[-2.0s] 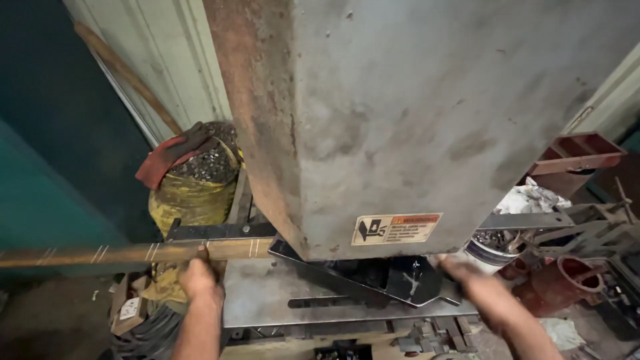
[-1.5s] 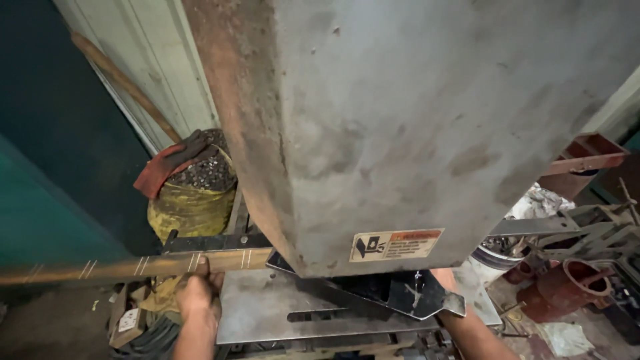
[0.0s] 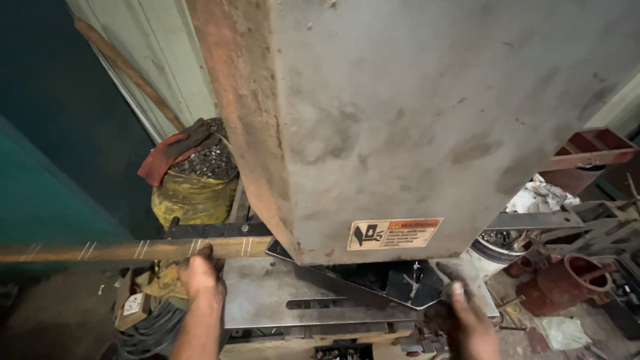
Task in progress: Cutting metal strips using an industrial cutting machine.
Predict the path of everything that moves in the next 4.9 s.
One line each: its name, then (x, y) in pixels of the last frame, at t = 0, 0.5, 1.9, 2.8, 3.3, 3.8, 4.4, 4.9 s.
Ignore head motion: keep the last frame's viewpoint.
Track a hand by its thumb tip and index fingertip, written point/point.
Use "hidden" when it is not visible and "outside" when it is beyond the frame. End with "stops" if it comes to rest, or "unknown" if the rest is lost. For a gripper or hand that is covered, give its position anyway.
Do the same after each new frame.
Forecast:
long rusty metal strip with chalk marks: (140, 250) (132, 252) (145, 249) (165, 249) (168, 249) (166, 252) stops
black hinged punch guard: (365, 280) (355, 264) (355, 262) (356, 280) (356, 280) (356, 280) (348, 274) (345, 247)
left hand: (209, 245)/(199, 241) (198, 245)/(199, 245) (142, 248)/(152, 249) (195, 246)/(195, 242) (198, 243)/(199, 243) (196, 242)/(199, 244) (225, 243)/(209, 252) (234, 252)/(178, 269)
right hand: (459, 286)/(444, 275) (430, 223)/(427, 213) (435, 262)/(441, 236) (443, 254)/(462, 235) (440, 254)/(471, 235) (432, 253)/(473, 241) (437, 307)/(433, 299) (441, 236)/(454, 213)

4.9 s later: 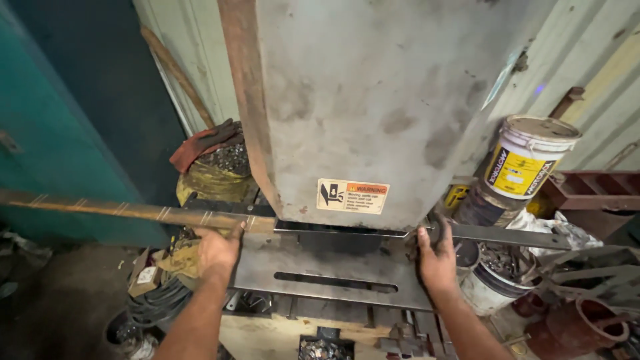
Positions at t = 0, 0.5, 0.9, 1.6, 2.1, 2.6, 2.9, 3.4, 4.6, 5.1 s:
long rusty metal strip with chalk marks: (190, 217) (185, 220) (185, 220) (202, 219) (232, 225) (246, 225) (244, 226) (242, 228) (241, 226) (244, 222)
black hinged punch guard: (342, 238) (343, 240) (345, 238) (341, 260) (337, 270) (337, 270) (337, 270) (337, 270) (345, 242) (346, 238)
left hand: (246, 225)/(199, 233) (246, 226)/(206, 217) (245, 226)/(205, 219) (211, 218)/(200, 224) (213, 230)/(216, 229) (225, 224)/(223, 219) (221, 228)/(220, 220) (218, 225)/(218, 222) (230, 226)/(225, 236) (232, 221)/(226, 233)
right hand: (422, 229)/(436, 211) (416, 236)/(435, 222) (412, 238)/(435, 221) (432, 298)/(430, 285) (454, 247)/(463, 260) (446, 247)/(456, 248) (445, 248)/(455, 245) (446, 250)/(457, 248) (422, 229)/(424, 222) (411, 233)/(427, 218)

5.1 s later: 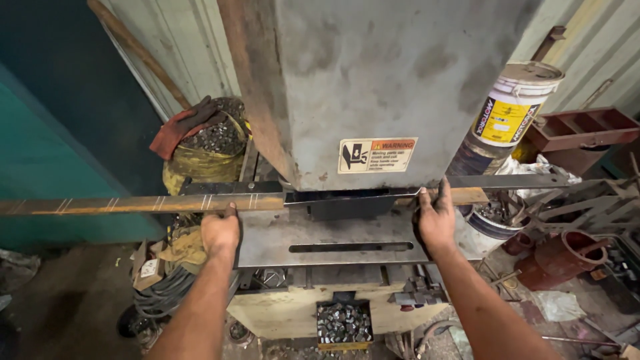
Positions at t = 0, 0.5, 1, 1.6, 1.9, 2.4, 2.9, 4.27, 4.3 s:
long rusty metal strip with chalk marks: (244, 202) (242, 202) (246, 203) (255, 202) (258, 204) stops
black hinged punch guard: (352, 205) (351, 204) (354, 221) (350, 233) (350, 233) (350, 233) (350, 233) (348, 202) (349, 204)
left hand: (232, 203)/(226, 216) (233, 202)/(227, 214) (236, 204)/(222, 221) (224, 210)/(227, 207) (227, 211)/(224, 205) (229, 211)/(224, 202) (231, 210)/(227, 205) (242, 212)/(220, 206) (240, 213)/(220, 202)
right hand: (421, 191)/(436, 173) (431, 189)/(439, 173) (447, 235)/(445, 224) (485, 192)/(488, 194) (499, 197)/(493, 197) (478, 188)/(489, 187) (480, 188)/(486, 188) (430, 186)/(433, 183) (429, 187)/(434, 183)

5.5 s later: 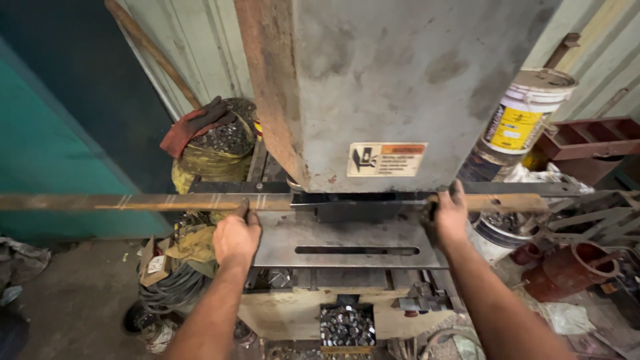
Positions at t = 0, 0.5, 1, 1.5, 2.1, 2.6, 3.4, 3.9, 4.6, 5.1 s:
black hinged punch guard: (358, 209) (357, 232) (357, 232) (357, 232) (357, 232) (356, 221) (355, 206) (354, 206) (354, 218) (353, 230)
left hand: (253, 211)/(246, 199) (166, 207)/(180, 209) (219, 210)/(220, 212) (230, 207)/(228, 206) (237, 203)/(234, 214) (246, 205)/(236, 220) (246, 206)/(229, 221) (244, 205)/(230, 216) (244, 205)/(231, 221) (191, 211)/(199, 204)
right hand: (441, 189)/(442, 179) (462, 204)/(477, 212) (523, 207)/(511, 215) (487, 197)/(494, 193) (482, 197)/(486, 204) (436, 242)/(435, 235) (438, 191)/(442, 189) (433, 191)/(446, 175) (469, 219)/(453, 211) (472, 204)/(476, 205)

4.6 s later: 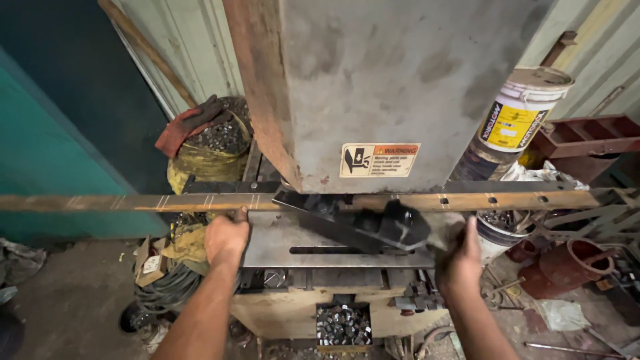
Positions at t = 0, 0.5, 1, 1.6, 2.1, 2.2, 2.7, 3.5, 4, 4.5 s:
left hand: (244, 208)/(230, 223) (190, 213)/(198, 206) (235, 208)/(227, 207) (226, 207)/(224, 207) (229, 206)/(224, 205) (230, 206)/(226, 206) (234, 207)/(226, 215) (242, 206)/(231, 217) (240, 206)/(230, 217) (241, 206)/(227, 223)
right hand: (469, 223)/(452, 215) (472, 207)/(476, 208) (482, 204)/(486, 202) (474, 205)/(482, 201) (475, 205)/(485, 200) (475, 211)/(478, 206) (432, 246)/(435, 243) (433, 195)/(437, 194) (433, 195)/(440, 191) (436, 196)/(434, 187)

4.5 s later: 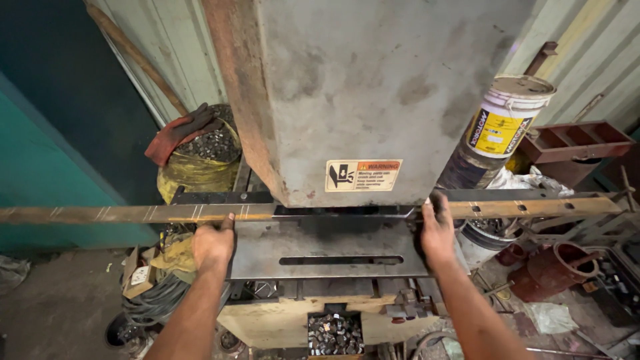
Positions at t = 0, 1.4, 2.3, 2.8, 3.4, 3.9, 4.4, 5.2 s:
long rusty metal strip with chalk marks: (268, 212) (344, 216) (344, 216) (343, 215) (269, 212) stops
black hinged punch guard: (342, 217) (345, 244) (345, 244) (346, 241) (346, 221) stops
left hand: (231, 215)/(217, 232) (232, 222)/(221, 215) (232, 223)/(223, 218) (232, 223)/(225, 226) stops
right hand: (426, 204)/(425, 194) (465, 212)/(475, 209) (460, 214)/(468, 217) (421, 274)/(427, 253) (421, 210)/(434, 194) stops

